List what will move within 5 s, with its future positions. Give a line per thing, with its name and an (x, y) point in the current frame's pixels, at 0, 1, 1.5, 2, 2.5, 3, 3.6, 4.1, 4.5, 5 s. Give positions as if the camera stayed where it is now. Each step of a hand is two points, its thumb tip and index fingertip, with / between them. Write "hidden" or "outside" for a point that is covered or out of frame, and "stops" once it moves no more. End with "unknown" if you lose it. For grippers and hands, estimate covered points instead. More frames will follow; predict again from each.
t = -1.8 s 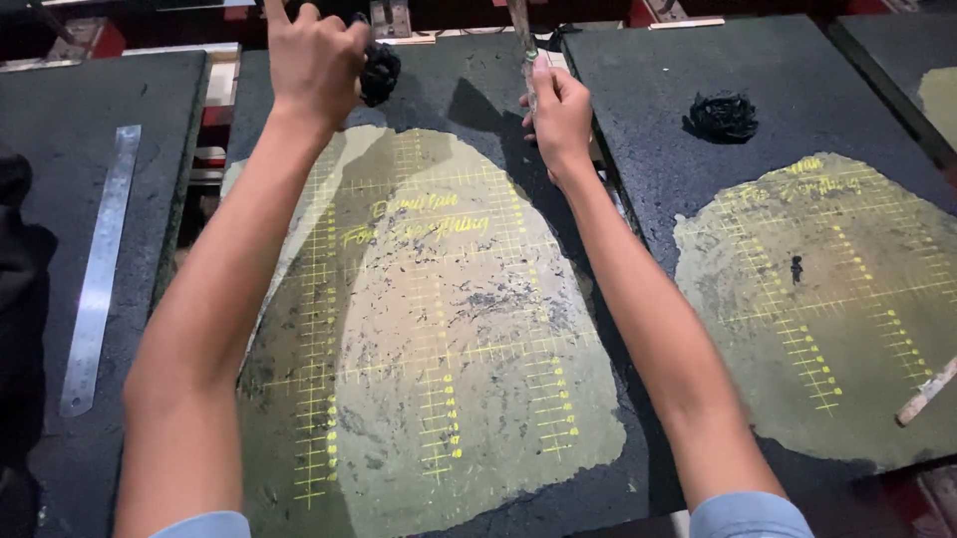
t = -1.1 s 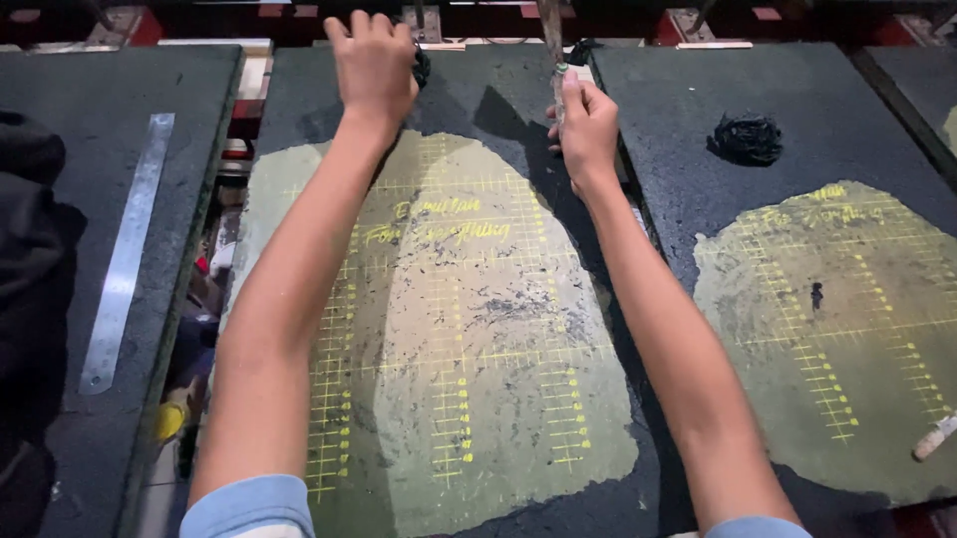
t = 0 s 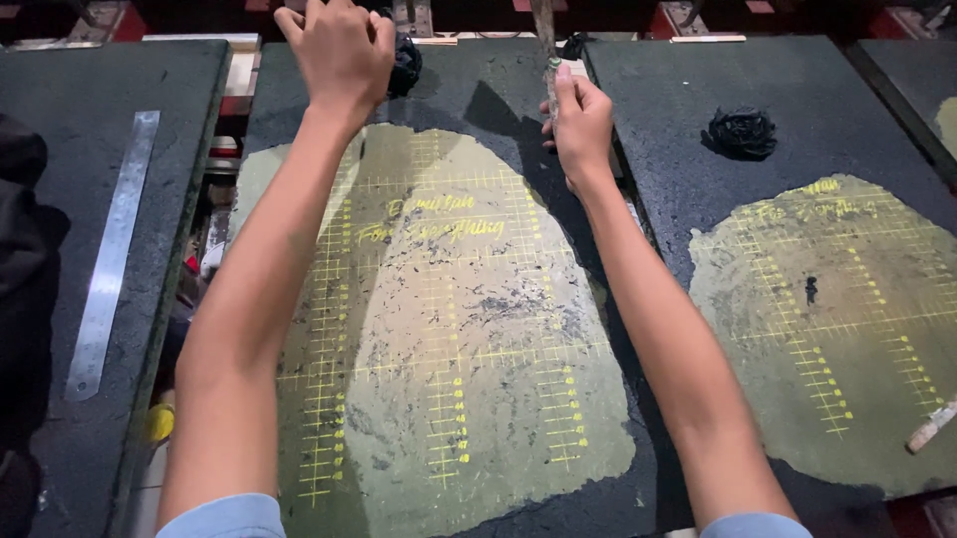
left hand: (374, 13)/(368, 46) (368, 2)/(381, 13) (397, 24)/(386, 26) (406, 86)/(397, 54) (399, 114)/(401, 77) (553, 233)/(564, 227) (564, 232)/(569, 242) (568, 235)/(579, 234) (577, 232)/(572, 231) (574, 218)/(586, 207)

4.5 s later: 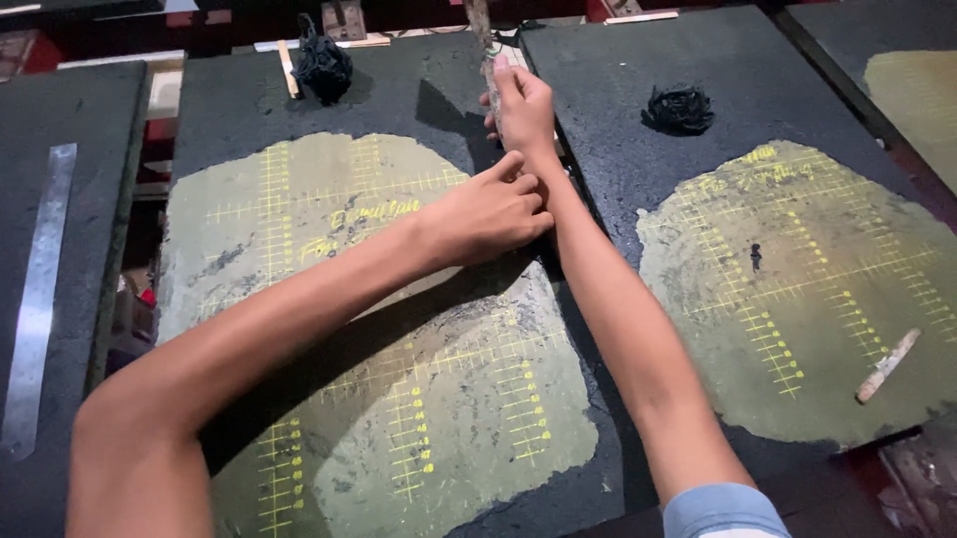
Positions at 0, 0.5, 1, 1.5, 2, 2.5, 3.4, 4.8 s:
left hand: (528, 223)/(523, 223) (519, 210)/(529, 199) (509, 225)/(514, 227) (520, 218)/(531, 211) (513, 232)/(518, 232) (546, 210)/(506, 221) (550, 294)/(556, 286) (537, 239)/(539, 231)

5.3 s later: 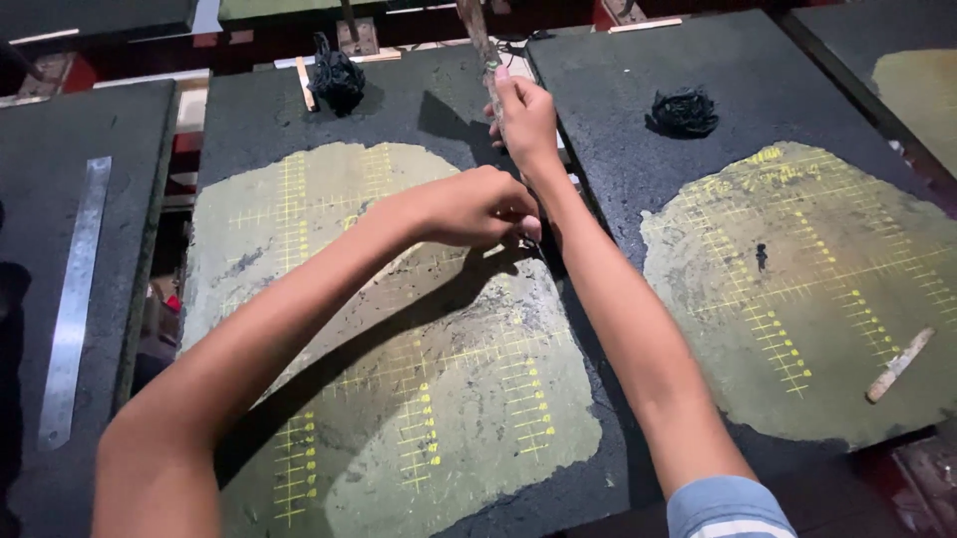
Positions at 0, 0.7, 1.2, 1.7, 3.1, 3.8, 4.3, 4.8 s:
rusty metal scraper: (487, 61) (489, 65) (491, 65) (490, 65) (521, 61) (623, 257) (609, 264) (614, 267)
left hand: (534, 234)/(518, 242) (546, 252)/(543, 230) (538, 245)/(544, 224) (547, 241)/(537, 231) (528, 232)/(529, 222) (553, 249)/(530, 232) stops
right hand: (500, 68)/(486, 97) (500, 68)/(489, 105) (501, 69)/(494, 106) (500, 69)/(491, 102) (517, 58)/(521, 84) (649, 274)/(640, 248) (626, 284)/(624, 253) (626, 299)/(624, 260)

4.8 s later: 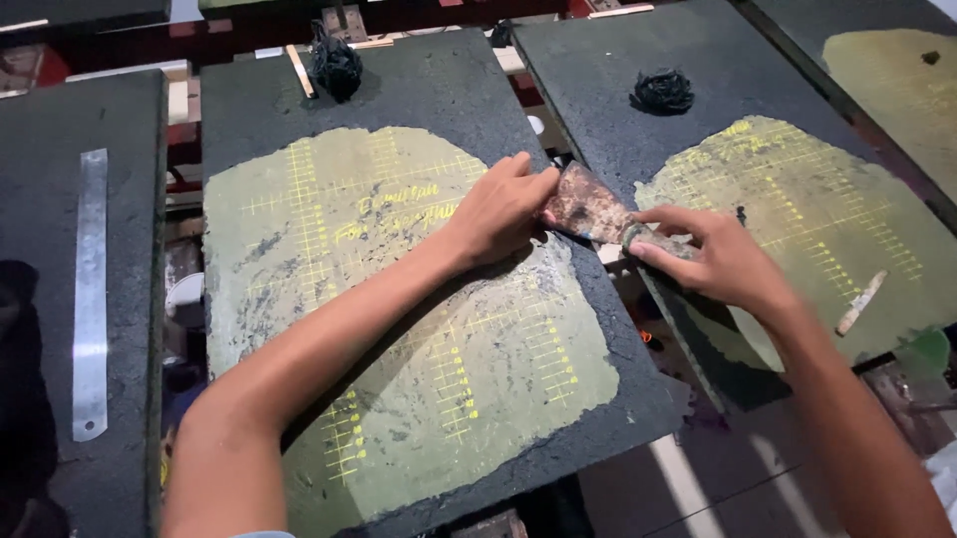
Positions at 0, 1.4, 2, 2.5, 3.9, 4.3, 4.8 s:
rusty metal scraper: (622, 227) (621, 256) (616, 256) (620, 227) (551, 158) (556, 155) (558, 155)
left hand: (553, 220)/(544, 199) (559, 220)/(543, 204) (551, 205)/(537, 197) (542, 173)/(543, 161) (446, 87)/(425, 61) (292, 0)/outside (321, 18)/(314, 14)
right hand: (635, 254)/(630, 220) (627, 285)/(630, 259) (613, 276)/(618, 256) (618, 256)/(629, 230) (551, 178)/(561, 152) (558, 172)/(568, 151) (559, 172)/(567, 151)

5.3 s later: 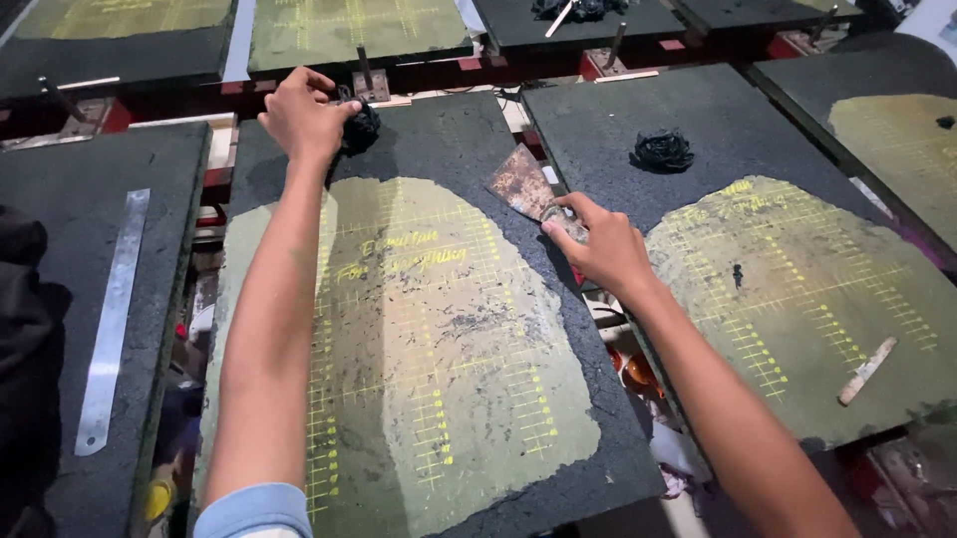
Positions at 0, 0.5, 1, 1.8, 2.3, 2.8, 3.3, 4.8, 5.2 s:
ball of black ink scrapings: (356, 129) (353, 127) (358, 145) (359, 138) (359, 140) (368, 130) (378, 120) (364, 109) (370, 121)
left hand: (360, 102)/(331, 90) (370, 95)/(348, 100) (385, 115)/(366, 87) (377, 132)/(358, 109) (396, 110)/(367, 123) (405, 108)/(359, 92) (410, 120)/(366, 95) (360, 117)/(356, 88) (410, 115)/(360, 97)

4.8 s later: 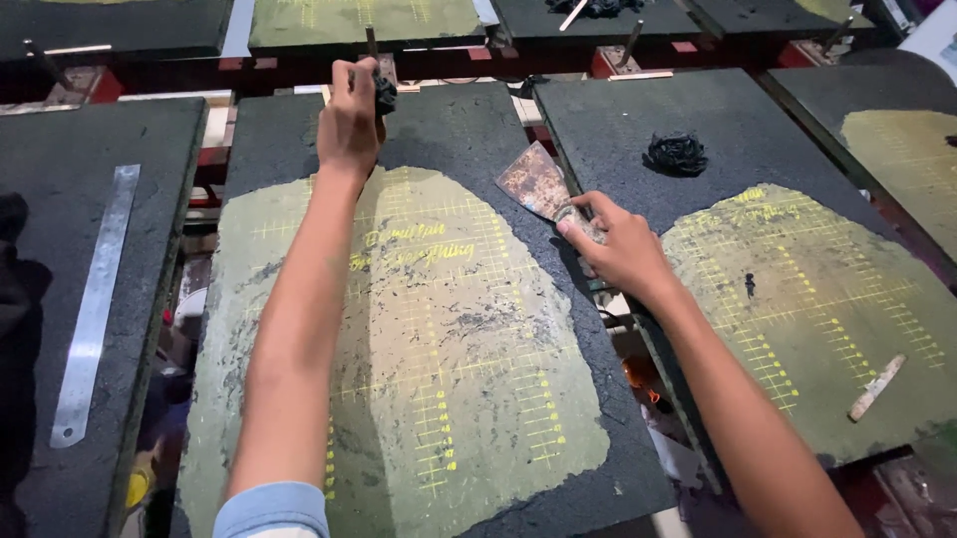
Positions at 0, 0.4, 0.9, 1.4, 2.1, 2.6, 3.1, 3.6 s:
ball of black ink scrapings: (374, 96) (379, 109) (385, 110) (373, 88) (371, 115) (363, 89) (369, 105) (371, 120)
left hand: (368, 104)/(367, 73) (422, 104)/(369, 82) (423, 111)/(366, 40) (376, 94)/(379, 43) (398, 104)/(382, 120) (409, 106)/(379, 61) (386, 104)/(379, 45) (393, 111)/(376, 121)

